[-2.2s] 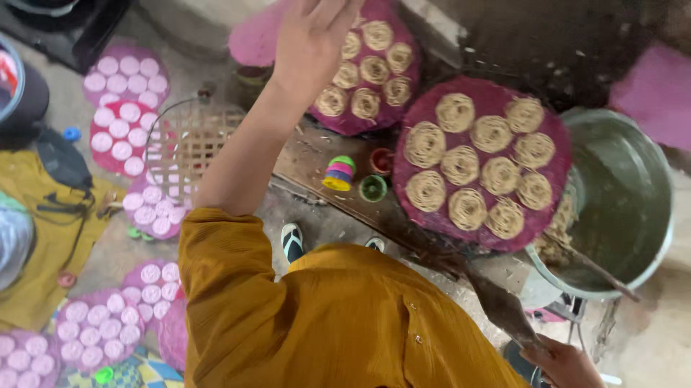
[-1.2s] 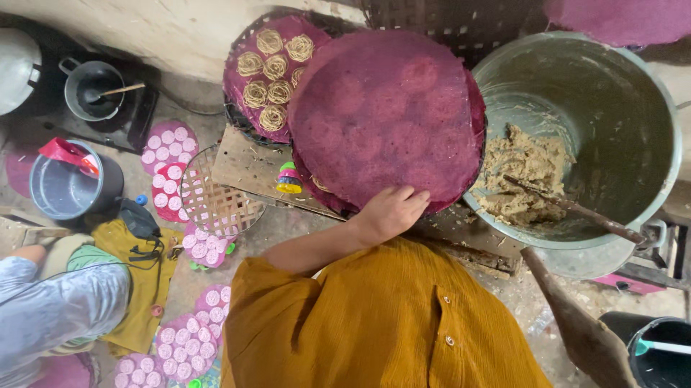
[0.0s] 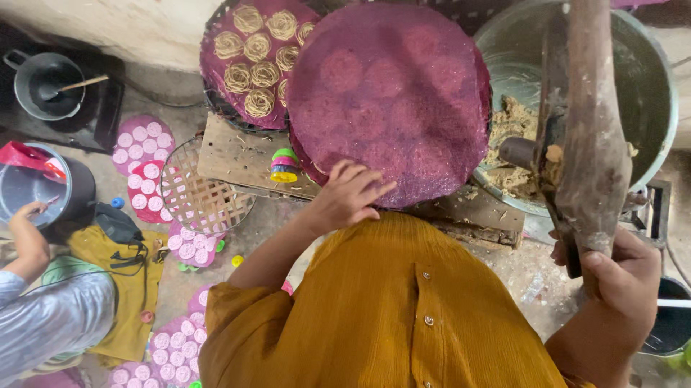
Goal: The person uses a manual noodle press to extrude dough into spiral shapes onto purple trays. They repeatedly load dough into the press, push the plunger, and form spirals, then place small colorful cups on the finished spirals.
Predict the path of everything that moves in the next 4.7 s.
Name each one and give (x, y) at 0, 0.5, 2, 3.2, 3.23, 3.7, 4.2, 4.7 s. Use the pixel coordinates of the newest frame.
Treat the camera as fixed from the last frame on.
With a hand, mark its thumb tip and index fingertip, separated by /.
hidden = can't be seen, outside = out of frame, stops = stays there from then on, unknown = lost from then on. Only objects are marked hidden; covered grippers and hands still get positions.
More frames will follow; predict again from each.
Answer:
round purple mesh sheet: (387, 102) (386, 105) (386, 123) (387, 116) (387, 115) (344, 75) (208, 114) (248, 124)
wooden press handle with white plunger: (594, 156) (595, 153) (516, 160) (614, 127) (612, 127) (622, 124) (593, 97) (515, 46)
dark press handle with metal barrel: (548, 156) (552, 160) (475, 169) (569, 127) (567, 127) (577, 127) (550, 104) (473, 70)
left hand: (380, 221)/(396, 184) (358, 197)/(370, 187) (303, 14)/outside (308, 58)/(289, 28) (308, 58)/(290, 28) (237, 48)/(218, 13) (136, 157)/(110, 152) (237, 137)/(194, 142)
right hand: (590, 255)/(571, 236) (592, 252)/(570, 236) (552, 242)/(525, 219) (607, 208)/(583, 203) (605, 207)/(582, 202) (614, 205)/(589, 202) (595, 179)/(571, 179) (546, 124)/(523, 128)

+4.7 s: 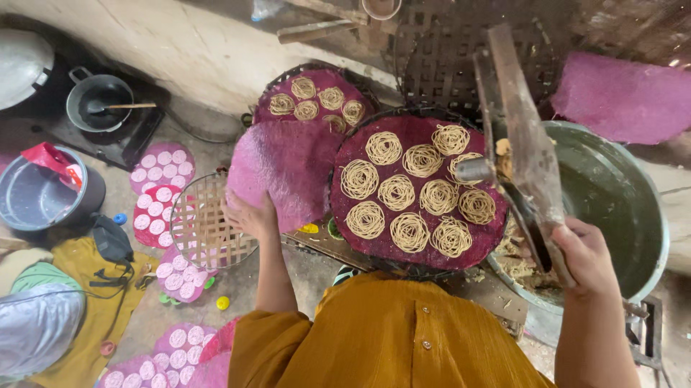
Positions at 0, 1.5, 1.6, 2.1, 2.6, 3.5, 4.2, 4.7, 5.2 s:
round purple mesh sheet: (283, 172) (268, 157) (268, 157) (268, 157) (268, 157) (282, 174) (281, 162) (376, 126) (494, 82)
wooden press handle with white plunger: (532, 156) (444, 108) (453, 107) (436, 114) (448, 117) (626, 256) (615, 276) (603, 268) (611, 273)
dark press handle with metal barrel: (494, 167) (416, 104) (424, 106) (409, 107) (423, 110) (602, 253) hidden hidden hidden
left hand: (270, 182)/(231, 179) outside outside (360, 7)/outside (377, 10)/(411, 6) (232, 195)/(244, 199) (226, 129)/(230, 108) unknown
right hand: (557, 226)/(535, 225) (482, 151)/(483, 155) (487, 150)/(490, 151) (471, 158)/(472, 155) (477, 162)/(480, 162) (584, 305)/(582, 311) (578, 322)/(578, 324) (573, 314)/(573, 319) (576, 315)/(575, 324)

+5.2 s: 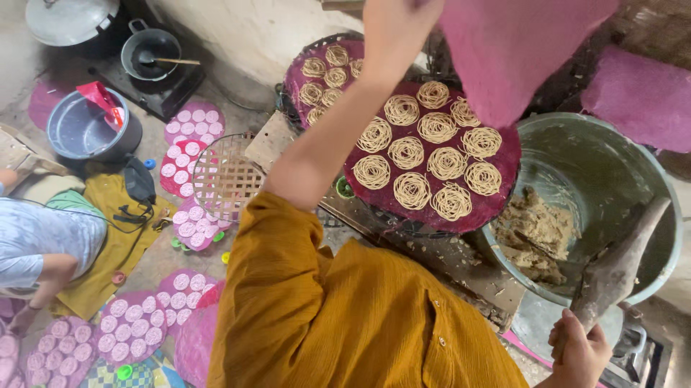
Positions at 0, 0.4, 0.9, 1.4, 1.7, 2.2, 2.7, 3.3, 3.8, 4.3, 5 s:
round purple mesh sheet: (518, 48) (430, 133) (432, 155) (433, 140) stops
wooden press handle with white plunger: (613, 275) (592, 245) (577, 240) (588, 227) (566, 167) (664, 217) outside (604, 220) (562, 214) (574, 221) (579, 205)
dark press handle with metal barrel: hidden hidden (559, 232) (561, 220) (531, 172) (584, 206) (552, 174) (510, 157) (467, 186) (476, 189) (490, 173)
wooden-handled spatula: (551, 254) (551, 254) (551, 254) (551, 254) (551, 254) (551, 254) (551, 254) (591, 267) (567, 277) (567, 282) (537, 272)
left hand: (428, 30)/outside (378, 160)/(350, 133) (373, 213)/(359, 186) (395, 182)/(391, 145) (525, 186)/(525, 168) (558, 199)/(563, 193) (562, 189)/(580, 177) (537, 194)/(548, 165) (503, 216)/(515, 189) (516, 212)/(527, 183) (527, 200)/(537, 174)
right hand: (569, 312)/(566, 322) (557, 294)/(557, 302) (545, 288)/(546, 291) (543, 283)/(543, 281) (539, 238)/(523, 238) (634, 202)/(688, 196) outside (575, 278)/(573, 269) (536, 277)/(535, 273) (536, 289)/(537, 285) (515, 275)/(517, 272)

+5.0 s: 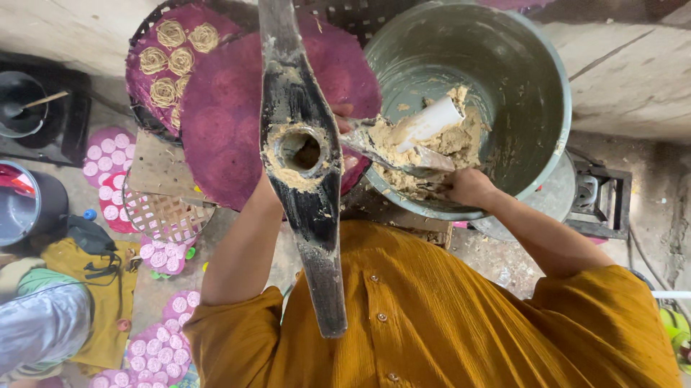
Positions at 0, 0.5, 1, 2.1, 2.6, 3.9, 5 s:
wooden press handle with white plunger: (402, 145) (396, 158) (395, 163) (357, 199) (365, 162) (381, 163) (384, 162)
dark press handle with metal barrel: (299, 151) (291, 164) (289, 166) (387, 150) (357, 106) (387, 103) (405, 113)
wooden-handled spatula: (453, 185) (439, 185) (436, 179) (494, 122) (512, 121) (517, 112) (525, 120)
left hand: (354, 159)/(345, 133) (346, 173)/(336, 148) (340, 180)/(332, 151) (381, 155)/(376, 129) (358, 116)/(356, 94) (380, 110)/(374, 97) (381, 122)/(380, 111)
right hand: (442, 192)/(446, 187) (426, 190)/(430, 177) (420, 183)/(427, 172) (521, 125)/(510, 91) (533, 115)/(542, 89) (532, 121)/(545, 97) (473, 127)/(472, 121)

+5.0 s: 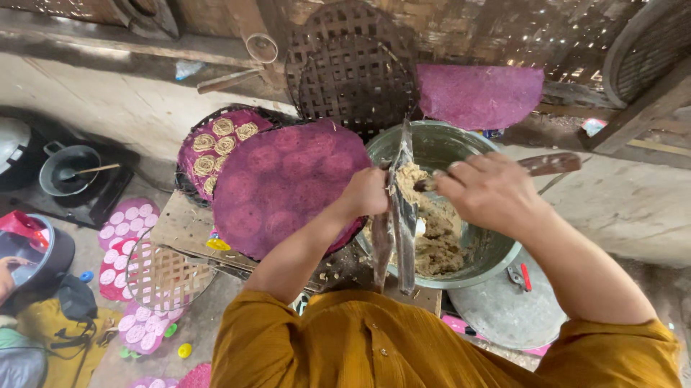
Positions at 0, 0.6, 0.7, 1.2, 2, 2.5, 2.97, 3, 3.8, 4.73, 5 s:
wooden press handle with white plunger: (383, 232) (383, 231) (381, 230) (376, 231) (414, 220) (415, 213) (415, 210) (416, 211) (403, 200) (417, 140) (372, 155)
dark press handle with metal barrel: (403, 192) (383, 182) (388, 183) (395, 187) (413, 159) (416, 160) (398, 149) (399, 150) (319, 115) (389, 196) (282, 186)
wooden-handled spatula: (486, 176) (497, 174) (492, 170) (480, 183) (478, 197) (479, 198) (492, 172) (488, 169) (462, 204) (457, 218) (453, 237)
left hand: (382, 197)/(382, 189) (380, 187)/(377, 177) (381, 188)/(379, 178) (372, 189)/(375, 181) (406, 160)/(401, 150) (410, 162)/(405, 148) (405, 165)/(410, 141) (406, 166)/(411, 142) (345, 141)/(351, 119) (354, 172)/(385, 142) (302, 162)/(303, 146)
right hand: (452, 187)/(451, 182) (488, 179)/(496, 165) (484, 180)/(492, 166) (465, 192)/(471, 180) (477, 202)/(492, 198) (482, 205)/(494, 197) (494, 186)/(504, 178) (489, 185)/(499, 177) (459, 211)/(466, 204) (457, 227)/(466, 224) (457, 238)/(462, 229)

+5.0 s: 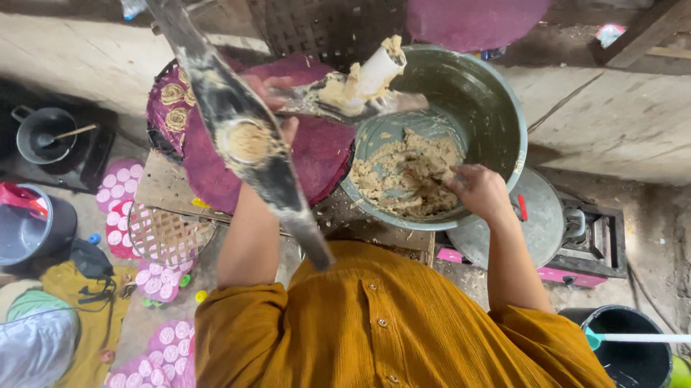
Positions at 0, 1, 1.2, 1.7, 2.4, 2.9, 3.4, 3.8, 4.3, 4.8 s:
wooden press handle with white plunger: (345, 95) (289, 117) (281, 137) (301, 133) (348, 134) (367, 147) (354, 158) (343, 161) (367, 148) (301, 150)
dark press handle with metal barrel: (246, 140) (267, 163) (281, 161) (305, 146) (318, 166) (343, 167) (328, 170) (317, 174) (341, 157) (285, 167)
wooden-handled spatula: (445, 177) hidden hidden hidden hidden hidden hidden (445, 199) stops
left hand: (265, 110)/(264, 91) (282, 174)/(273, 147) (291, 172)/(286, 150) (313, 163)/(311, 136) (248, 71)/(277, 25) (238, 55)/(259, 61) (213, 56)/(231, 68) (200, 61)/(223, 81) (236, 41)/(271, 30) (166, 71)/(204, 44)
right hand: (449, 177)/(455, 167) (315, 194)/(297, 126) (313, 207)/(292, 149) (318, 204)/(321, 126) (411, 197)/(378, 190) (437, 202)/(424, 200) (427, 215)/(418, 204) (419, 223)/(409, 210) (432, 206)/(428, 192) (366, 185)/(371, 187)

